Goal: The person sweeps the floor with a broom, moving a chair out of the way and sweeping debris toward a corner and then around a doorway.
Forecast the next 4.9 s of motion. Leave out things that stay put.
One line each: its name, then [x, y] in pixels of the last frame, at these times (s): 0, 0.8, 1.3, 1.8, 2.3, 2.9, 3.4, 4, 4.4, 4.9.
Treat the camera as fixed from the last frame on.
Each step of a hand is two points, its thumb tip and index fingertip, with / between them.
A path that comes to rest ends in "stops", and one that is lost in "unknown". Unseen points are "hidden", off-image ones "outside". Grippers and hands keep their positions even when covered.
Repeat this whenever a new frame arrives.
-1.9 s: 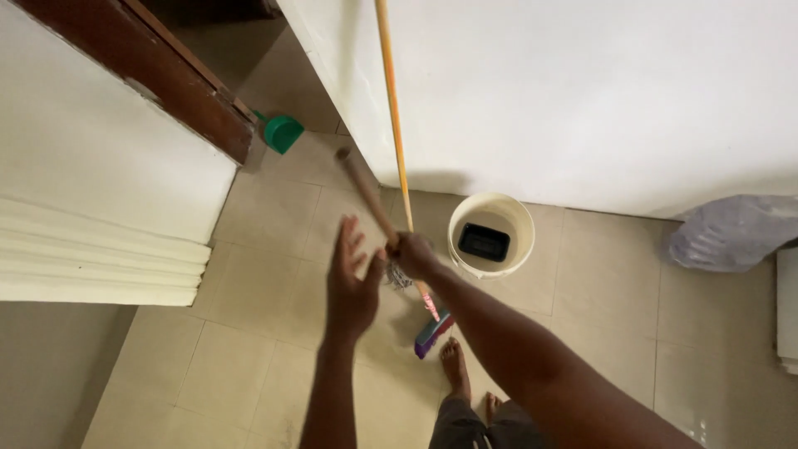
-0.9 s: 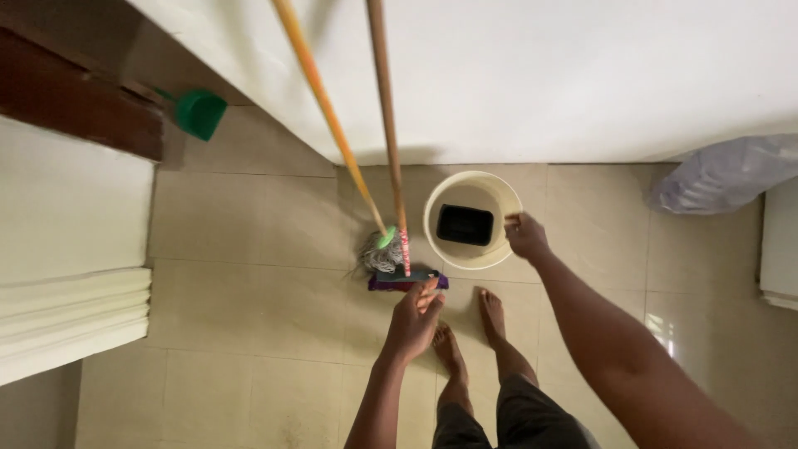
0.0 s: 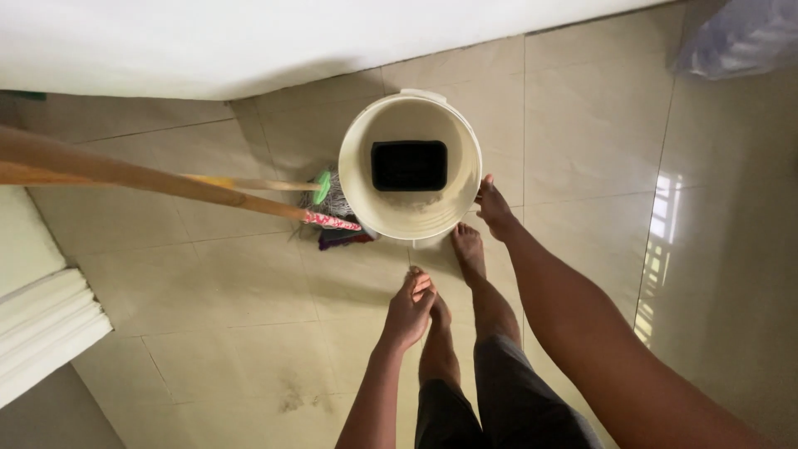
string mop with yellow handle: [237, 183] [237, 183] [237, 183] [237, 183] [237, 183] [237, 183] [237, 183] [237, 183] [237, 183] [11, 289]
open cream plastic bucket: [410, 166] [411, 173] [444, 230] [601, 342] [748, 368] outside outside stops
left hand: [433, 288]/[428, 275] [411, 333]/[408, 312] [433, 359]/[432, 328] [652, 407]/[646, 381] outside/[787, 423] outside outside [387, 434]/[375, 386] outside outside
right hand: [489, 174]/[471, 179] [406, 225]/[427, 209] [452, 273]/[458, 261] [608, 390]/[614, 375] [740, 408]/[741, 394] [788, 413]/[793, 398] outside outside outside/[459, 408] [379, 446]/[372, 405]

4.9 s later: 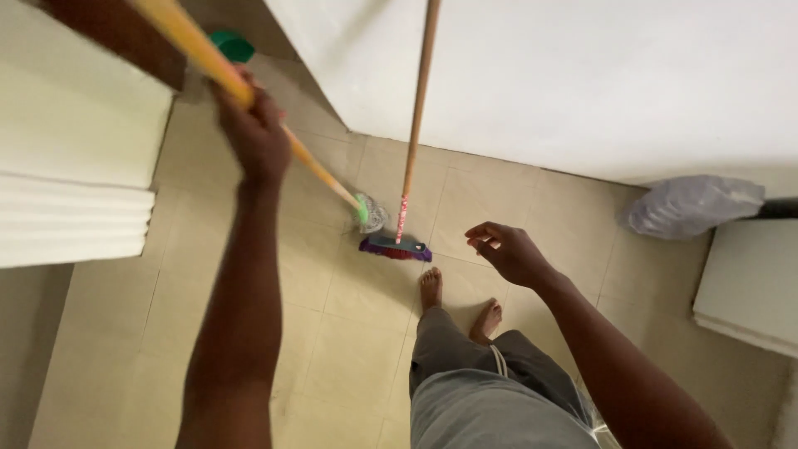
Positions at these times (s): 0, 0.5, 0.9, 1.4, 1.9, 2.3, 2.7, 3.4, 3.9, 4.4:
broom with wooden handle and purple head: [413, 150] [413, 150] [413, 150] [413, 150] [413, 150] [413, 150] [413, 150] [413, 150] [431, 122] [631, 231]
string mop with yellow handle: [293, 143] [166, 217] [186, 273] [550, 237] outside outside outside outside stops
left hand: [256, 91]/[237, 65] [12, 203]/outside outside [718, 288]/[719, 222] outside [749, 335]/[714, 297] [610, 317]/[586, 293] [427, 75]/[376, 57] [431, 41]/[428, 34] [612, 191]/[599, 176]
right hand: [476, 245]/[471, 236] [440, 246]/[433, 238] [403, 267]/[393, 253] [559, 275]/[563, 248] outside outside outside [550, 290]/[544, 277] [506, 298]/[502, 288] [505, 261]/[538, 217]

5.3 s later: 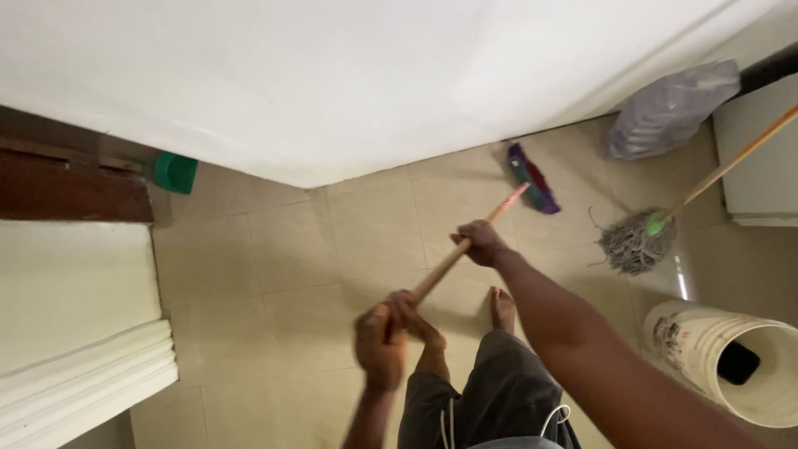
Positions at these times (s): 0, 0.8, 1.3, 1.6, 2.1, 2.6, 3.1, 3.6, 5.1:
broom with wooden handle and purple head: [451, 259] [341, 314] [338, 334] [230, 325] [386, 266] [173, 263] [136, 388] outside outside
left hand: [381, 310]/[392, 331] [147, 410]/[176, 421] [197, 405]/[215, 404] [46, 417]/[69, 434] [241, 322]/[257, 332] outside outside outside outside
right hand: [454, 235]/[469, 242] [343, 298]/[356, 299] [340, 307]/[349, 316] [226, 312]/[243, 320] [369, 259]/[383, 260] [171, 249]/[187, 253] [129, 392]/[117, 385] outside outside

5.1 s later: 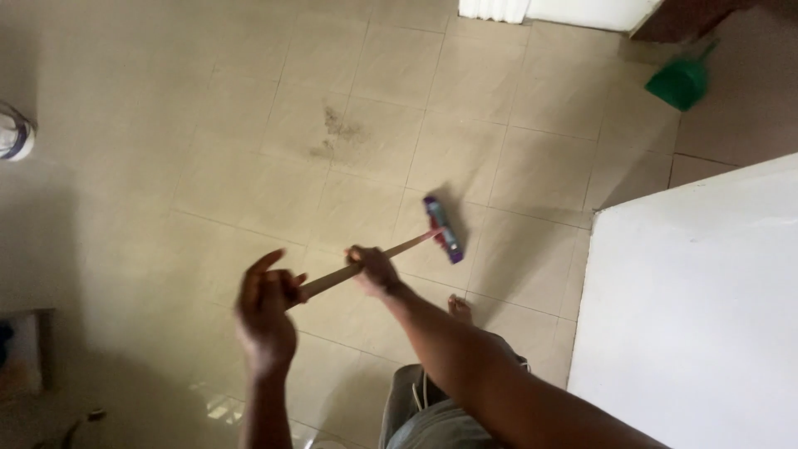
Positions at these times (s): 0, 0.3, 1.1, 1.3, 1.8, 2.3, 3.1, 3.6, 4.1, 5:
broom with wooden handle and purple head: [362, 266] [466, 234] [280, 276] [331, 247] [209, 225] [105, 230] [279, 211] [217, 251] [315, 231] [171, 334]
left hand: [269, 274]/[284, 255] [396, 269]/[412, 248] [142, 269]/[176, 298] [218, 249]/[238, 270] [12, 217]/[40, 231] outside [124, 216]/[163, 207] [69, 255]/[94, 247] [203, 240]/[222, 235] [20, 375]/[49, 359]
right hand: [348, 261]/[353, 263] [436, 236]/[445, 243] [267, 276]/[282, 281] [321, 251]/[328, 255] [222, 230]/[237, 236] [124, 245]/[125, 247] [288, 233]/[291, 230] [222, 265]/[229, 268] [319, 243]/[328, 245] [203, 335]/[204, 333]

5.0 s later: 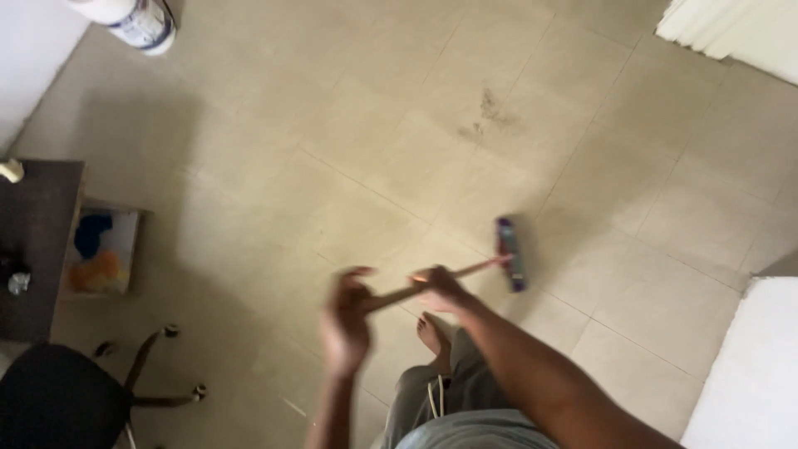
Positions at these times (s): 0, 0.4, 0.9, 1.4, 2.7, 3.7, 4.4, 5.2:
broom with wooden handle and purple head: [436, 283] [485, 225] [352, 95] [372, 35] [598, 22] [578, 38] outside outside
left hand: [341, 287]/[368, 278] [398, 238]/[418, 216] [286, 22]/[299, 3] outside outside outside outside outside
right hand: [417, 290]/[420, 288] [453, 239]/[461, 240] [327, 120]/[336, 129] [352, 72]/[360, 76] [550, 62]/[550, 65] [532, 69]/[534, 79] outside outside/[486, 4]

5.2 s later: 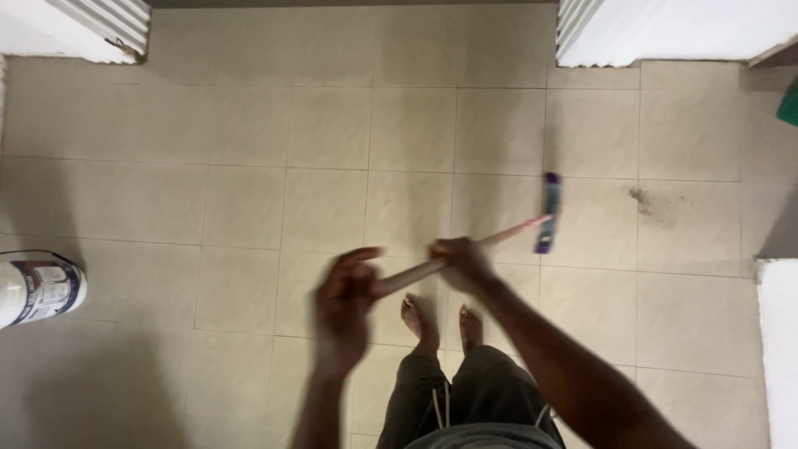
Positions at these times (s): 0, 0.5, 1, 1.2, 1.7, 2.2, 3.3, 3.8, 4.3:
broom with wooden handle and purple head: [459, 254] [387, 301] [539, 286] [442, 292] [283, 287] [373, 249] [207, 217] [255, 134] [418, 171]
left hand: [365, 278]/[375, 257] [283, 333]/[294, 312] [447, 312]/[461, 301] [325, 317]/[340, 298] [142, 326]/[160, 298] [270, 253]/[292, 238] [78, 206]/[116, 220] [123, 26]/[163, 67] [326, 139]/[341, 143]
right hand: [429, 254]/[435, 263] [361, 303]/[369, 308] [491, 285]/[501, 291] [402, 285]/[399, 282] [262, 293]/[274, 293] [357, 260]/[360, 260] [202, 239]/[211, 242] [246, 164]/[265, 165] [399, 196]/[404, 199]

